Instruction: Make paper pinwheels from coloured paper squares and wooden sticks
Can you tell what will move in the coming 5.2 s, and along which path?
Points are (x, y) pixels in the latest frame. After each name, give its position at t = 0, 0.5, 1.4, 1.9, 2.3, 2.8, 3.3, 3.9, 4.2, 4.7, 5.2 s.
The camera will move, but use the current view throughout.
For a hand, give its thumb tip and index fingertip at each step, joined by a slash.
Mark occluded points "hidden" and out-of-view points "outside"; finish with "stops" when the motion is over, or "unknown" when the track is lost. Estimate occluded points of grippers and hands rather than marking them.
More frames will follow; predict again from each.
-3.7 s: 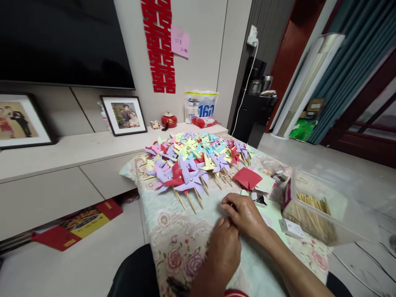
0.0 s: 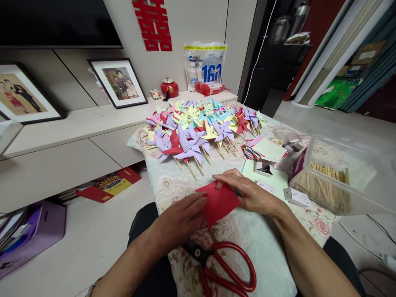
red paper square: (218, 202) (209, 201) (208, 204) (206, 206) (203, 206) (203, 206) (205, 209) (208, 209) stops
left hand: (200, 215)/(211, 218) (185, 213)/(199, 213) (199, 215)/(202, 212) (198, 217)/(194, 198) (224, 232)/(222, 210) (230, 235)/(221, 213) (230, 242)/(223, 218) (215, 235)/(213, 218) (213, 234)/(212, 218) (212, 232)/(214, 220) (199, 204)/(202, 199)
right hand: (227, 194)/(211, 179) (223, 199)/(217, 207) (220, 205)/(209, 190) (216, 201)/(207, 186) (217, 201)/(208, 186) (217, 198)/(207, 188) (217, 199)/(207, 192) (218, 196)/(215, 198) (219, 200)/(218, 204) (216, 206)/(214, 201) (216, 203)/(209, 190)

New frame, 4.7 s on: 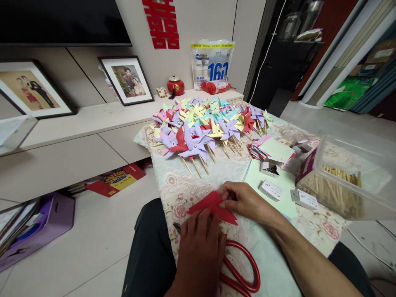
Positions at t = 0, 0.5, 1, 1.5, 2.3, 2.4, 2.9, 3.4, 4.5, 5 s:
left hand: (217, 230)/(219, 218) (204, 201)/(207, 197) (204, 199)/(205, 202) (209, 205)/(211, 193) (207, 202)/(207, 206) (206, 203)/(206, 207) (205, 204)/(206, 199) (233, 239)/(225, 210) (240, 258)/(220, 217) (239, 261)/(225, 223)
right hand: (221, 204)/(219, 199) (221, 201)/(214, 188) (219, 198)/(213, 184) (221, 204)/(212, 187) (221, 204)/(214, 190) (222, 208)/(214, 191) (224, 209)/(213, 193) (225, 207)/(212, 192) (226, 212)/(214, 193) (222, 202)/(216, 192)

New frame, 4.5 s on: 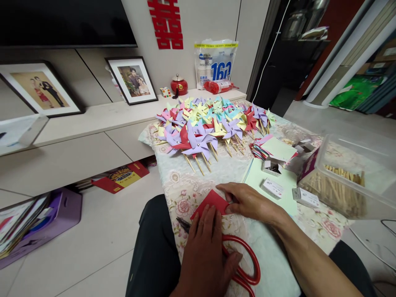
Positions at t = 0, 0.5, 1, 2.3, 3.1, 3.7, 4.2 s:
red paper square: (211, 203) (214, 204) (213, 203) (222, 194) (224, 198) stops
left hand: (240, 252)/(222, 213) (240, 255)/(227, 219) (232, 245)/(222, 215) (226, 202)/(220, 203) (224, 197)/(223, 202) (222, 194)/(220, 201) (222, 194)/(218, 201)
right hand: (227, 208)/(215, 190) (224, 199)/(218, 189) (225, 196)/(219, 188) (228, 185)/(224, 171) (224, 192)/(224, 193) stops

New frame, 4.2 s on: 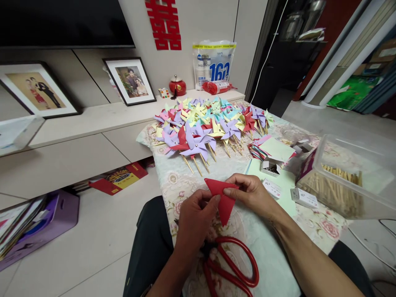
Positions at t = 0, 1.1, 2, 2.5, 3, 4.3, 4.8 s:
red paper square: (223, 197) (226, 188) (222, 196) (219, 200) stops
left hand: (220, 195)/(216, 203) (223, 199)/(219, 194) (220, 201)/(213, 195) (217, 204)/(209, 195) (217, 230)/(220, 214) (214, 237)/(219, 213) (214, 243)/(219, 213)
right hand: (223, 191)/(224, 191) (226, 189)/(225, 190) (222, 195)/(217, 176) (221, 199)/(214, 181) (224, 200)/(213, 188) (228, 206)/(216, 188) (226, 202)/(218, 192)

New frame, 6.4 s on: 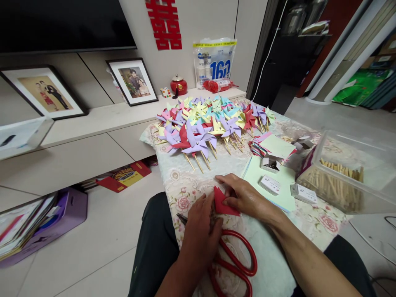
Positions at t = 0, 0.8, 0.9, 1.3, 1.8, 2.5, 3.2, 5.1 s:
red paper square: (222, 203) (221, 197) (221, 196) (222, 201) (221, 201) (201, 203) (192, 201) (206, 194)
red-handled scissors: (224, 257) (224, 257) (224, 257) (224, 257) (224, 257) (224, 257) (221, 239) hidden
left hand: (215, 219)/(214, 194) (223, 203)/(218, 194) (222, 201)/(223, 201) (220, 203)/(223, 203) (221, 203)/(224, 202) (204, 205)/(205, 208) (195, 202)/(194, 202) (210, 199)/(211, 197)
right hand: (227, 200)/(214, 178) (223, 195)/(215, 176) (224, 196)/(216, 178) (227, 206)/(217, 190) (225, 207)/(217, 193) (223, 229)/(226, 230) (242, 240)/(234, 235) unknown

